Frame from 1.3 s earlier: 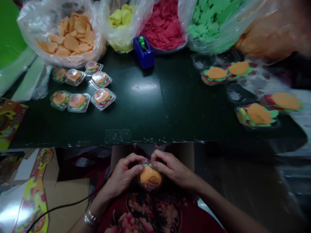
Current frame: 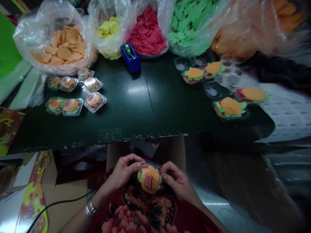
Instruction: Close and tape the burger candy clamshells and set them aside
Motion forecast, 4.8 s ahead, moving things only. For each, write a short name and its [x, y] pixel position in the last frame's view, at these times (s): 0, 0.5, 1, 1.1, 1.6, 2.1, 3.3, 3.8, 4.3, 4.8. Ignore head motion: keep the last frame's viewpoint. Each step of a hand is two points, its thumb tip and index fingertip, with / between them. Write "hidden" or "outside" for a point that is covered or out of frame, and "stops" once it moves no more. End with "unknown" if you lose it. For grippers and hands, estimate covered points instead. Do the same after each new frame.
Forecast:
burger candy in clear clamshell: [150, 179] [151, 190] [164, 194] [166, 199] [166, 189] [157, 159] [146, 149] [140, 103] [125, 103] [124, 104]
left hand: [143, 163]/[143, 163] [142, 175]/[144, 176] [160, 177]/[162, 180] [163, 178]/[165, 182] [164, 169]/[163, 169] [147, 146]/[147, 146] [135, 146]/[138, 134] [132, 101]/[132, 96] [122, 97]/[124, 94] [118, 102]/[121, 100]
right hand: [162, 172]/[163, 174] [165, 184]/[164, 185] [164, 181]/[167, 185] [166, 180]/[170, 186] [170, 170]/[173, 176] [170, 153]/[171, 159] [162, 140]/[164, 151] [153, 93]/[155, 106] [132, 93]/[140, 102] [129, 48]/[131, 50]

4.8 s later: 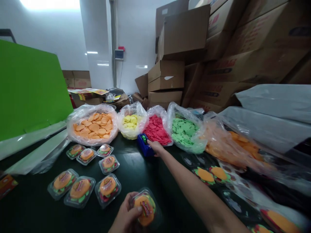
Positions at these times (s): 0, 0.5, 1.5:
burger candy in clear clamshell: [145, 208] [144, 209] [150, 227]
left hand: [141, 205]/[140, 196] [141, 203]/[138, 194] [147, 216]/[149, 207]
right hand: [147, 139]/[148, 139] [151, 146]/[151, 146] [174, 232]/outside

